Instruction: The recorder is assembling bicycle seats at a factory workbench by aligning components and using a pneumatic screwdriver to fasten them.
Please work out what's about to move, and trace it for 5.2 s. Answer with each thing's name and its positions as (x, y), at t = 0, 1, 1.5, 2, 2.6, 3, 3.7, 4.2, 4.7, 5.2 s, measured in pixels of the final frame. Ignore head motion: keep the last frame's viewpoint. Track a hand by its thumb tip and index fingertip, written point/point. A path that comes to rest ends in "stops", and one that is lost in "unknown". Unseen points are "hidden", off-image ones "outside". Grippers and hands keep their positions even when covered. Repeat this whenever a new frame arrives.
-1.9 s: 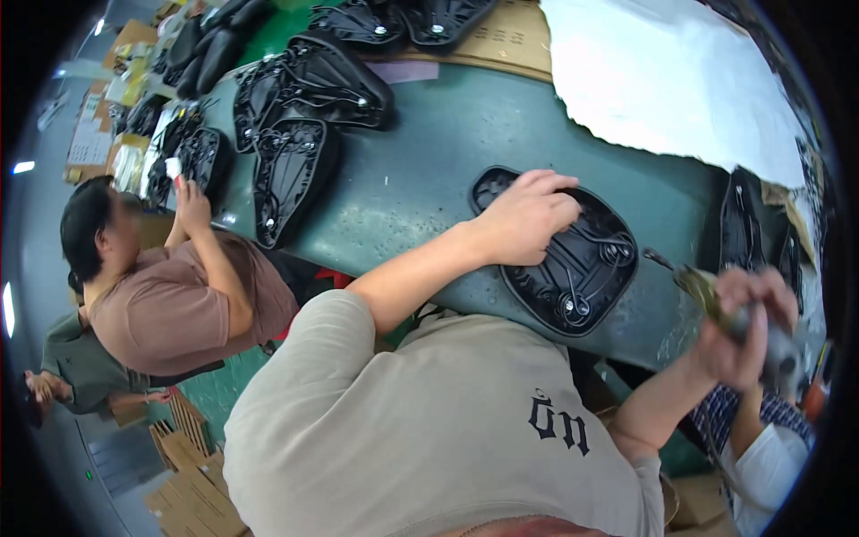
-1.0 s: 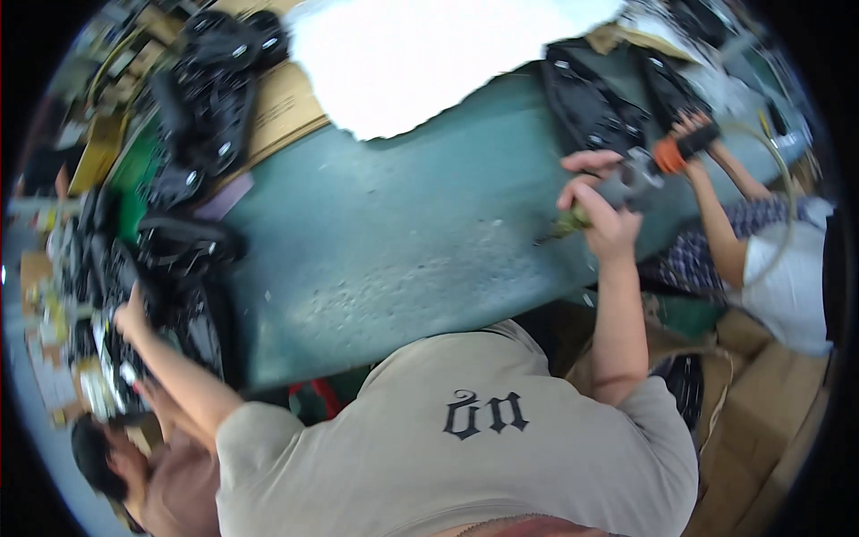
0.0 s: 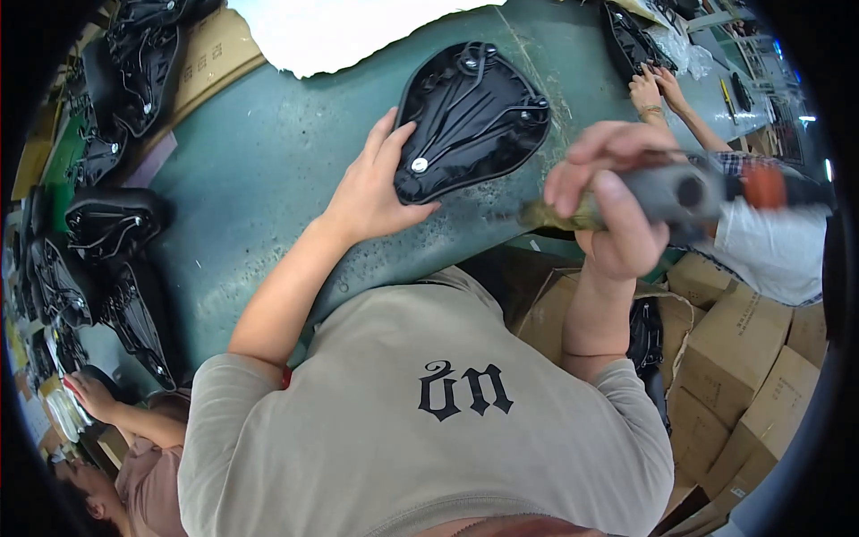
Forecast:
pneumatic screwdriver: (664, 195) (506, 130) (654, 202) (606, 188) (608, 204) (637, 176) (554, 75) (634, 106) (587, 118) (590, 131)
black bicycle seat: (470, 118) (473, 116) (438, 144) (412, 155) (410, 158) (388, 193) (388, 194) (387, 193) (79, 205) (80, 157)
left hand: (427, 206)/(413, 127) (439, 202)/(421, 154) (376, 216)/(370, 162) (405, 169)/(387, 132) (388, 158)/(387, 123) (341, 173)/(378, 141) (350, 178)/(371, 153) (346, 181)/(369, 148) (73, 212)/(68, 232) (57, 154)/(50, 182)
right hand: (581, 177)/(595, 137) (421, 146)/(434, 117) (647, 199)/(650, 108) (529, 166)/(560, 120) (549, 190)/(582, 138) (614, 166)/(611, 91) (501, 86)/(498, 46) (604, 94)/(585, 27) (541, 109)/(548, 91) (539, 118)/(549, 100)

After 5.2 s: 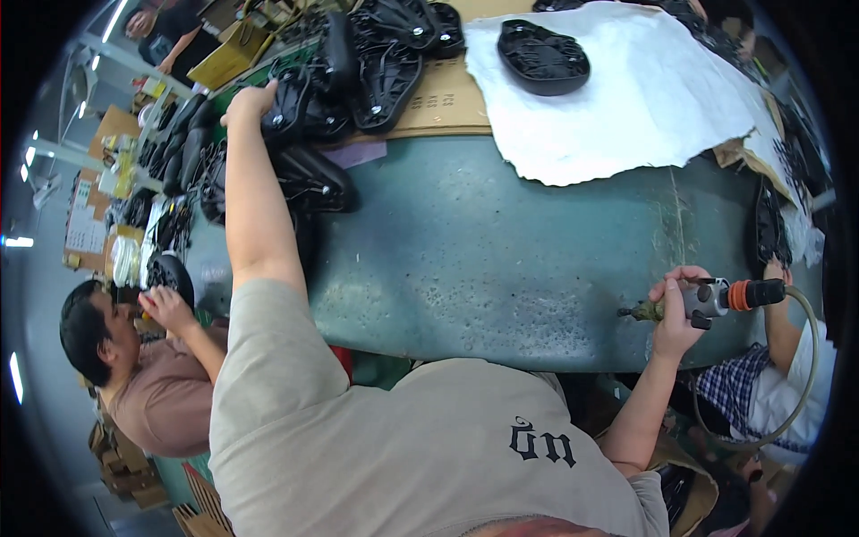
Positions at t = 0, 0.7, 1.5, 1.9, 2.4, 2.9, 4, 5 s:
pneumatic screwdriver: (701, 301) (675, 302) (750, 328) (697, 239) (652, 196) (647, 198) (755, 356) (679, 195)
black bicycle seat: (544, 56) (538, 55) (585, 308) (568, 320) (564, 307) (566, 310) (572, 273) (555, 264)
left hand: (265, 84)/(245, 101) (536, 95)/(539, 76) (529, 386)/(527, 379) (577, 366)/(583, 352) (579, 364)/(581, 349) (581, 362)/(579, 349) (585, 251)/(574, 245) (570, 257)/(568, 249)
right hand: (669, 278)/(681, 266) (644, 284)/(673, 267) (707, 288)/(736, 265) (649, 224)/(663, 201) (605, 192)/(616, 176) (603, 194)/(612, 191) (727, 327)/(740, 278) (650, 190)/(653, 175)

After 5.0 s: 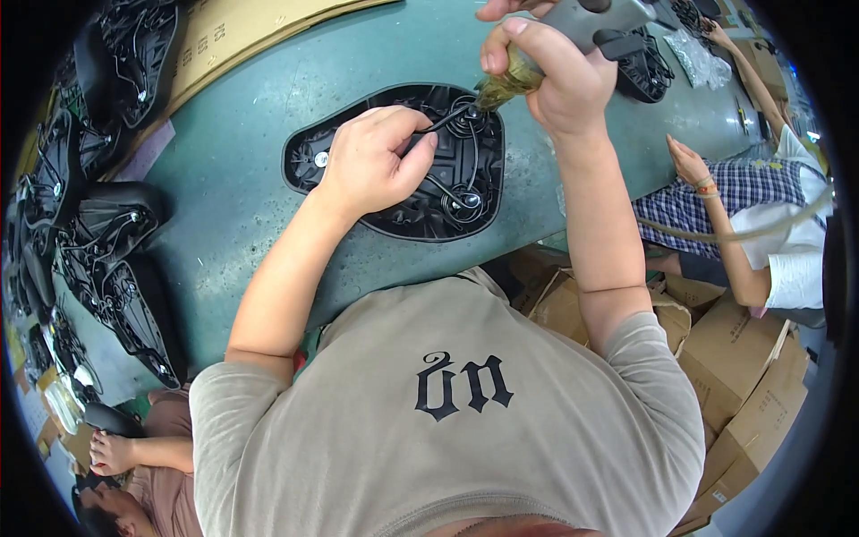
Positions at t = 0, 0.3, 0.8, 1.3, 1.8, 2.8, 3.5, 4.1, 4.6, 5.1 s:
pneumatic screwdriver: (570, 30) (583, 51) (675, 247) (586, 207) (580, 216) (580, 219) (570, 167) (668, 269) (646, 215) (636, 250)
black bicycle seat: (409, 164) (428, 179) (408, 149) (419, 143) (415, 145) (394, 145) (389, 141) (402, 139) (415, 142) (399, 143)
left hand: (429, 143)/(422, 134) (439, 170)/(432, 160) (396, 117)/(389, 114) (404, 120)/(397, 113) (403, 123)/(396, 116) (419, 115)/(407, 108) (424, 115)/(414, 105) (420, 104)/(406, 96) (414, 151)/(390, 106) (450, 176)/(447, 148)
right hand: (522, 30)/(521, 9) (515, 60)/(521, 26) (620, 217)/(662, 194) (536, 194)/(555, 170) (533, 202)/(555, 179) (567, 232)/(578, 147) (533, 185)/(544, 125) (630, 234)/(664, 180) (611, 197)/(628, 151) (646, 262)/(680, 194)

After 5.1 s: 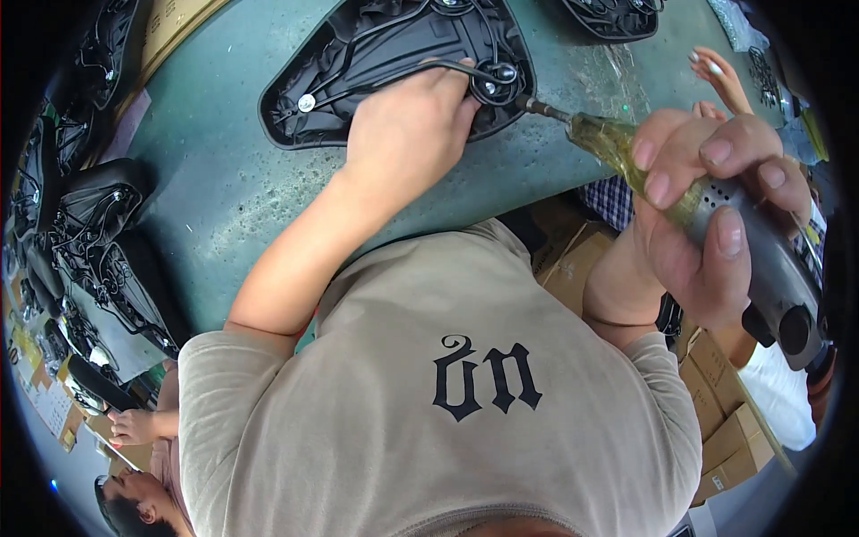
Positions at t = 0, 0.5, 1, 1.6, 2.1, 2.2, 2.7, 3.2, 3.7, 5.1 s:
pneumatic screwdriver: (725, 235) (722, 249) (706, 249) (678, 256) (557, 305) (578, 296) (587, 282) (720, 262) (682, 128) (594, 107)
black bicycle seat: (403, 70) (416, 83) (421, 84) (424, 91) (419, 86) (424, 80) (418, 80) (398, 65) (262, 89) hidden
black bicycle seat: (611, 16) (611, 16) (611, 16) (611, 16) (611, 16) (611, 16) (611, 16) (611, 16) (611, 16) (628, 7)
left hand: (468, 108)/(465, 74) (444, 136)/(429, 138) (445, 144)/(443, 137) (442, 191)/(463, 177) (454, 195)/(473, 175) (458, 196)/(475, 176) (455, 184)/(473, 163) (465, 176)/(445, 110) (220, 116)/(197, 95) outside
right hand: (727, 250)/(793, 179) (721, 255)/(780, 186) (697, 249)/(758, 186) (631, 235)/(679, 154) (511, 243)/(550, 181) (522, 237)/(582, 180) (510, 216)/(547, 168) (694, 228)/(741, 184) (632, 101)/(648, 72) (561, 109)/(629, 93)

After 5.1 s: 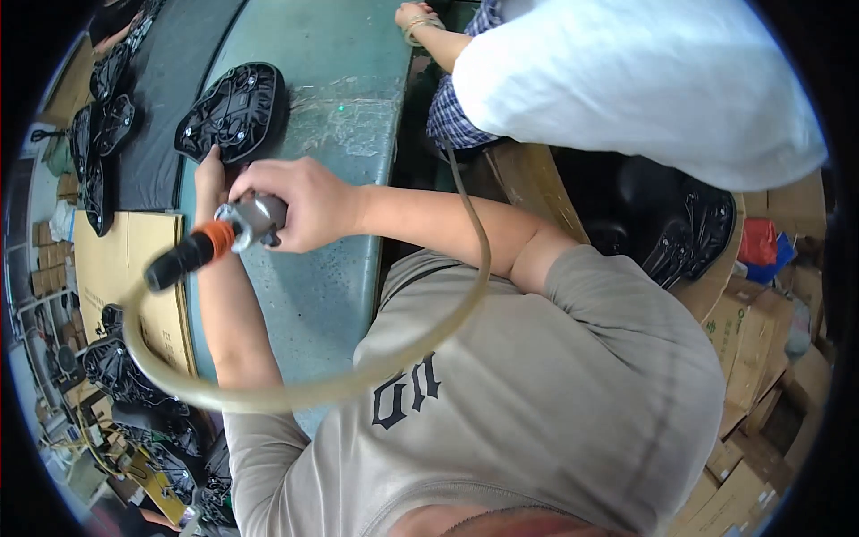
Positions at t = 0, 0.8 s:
pneumatic screwdriver: (252, 222) (127, 235)
black bicycle seat: (235, 114) (287, 304)
left hand: (211, 150)/(226, 160) (262, 302)/(266, 305)
right hand: (258, 238)/(235, 204) (139, 280)/(115, 258)

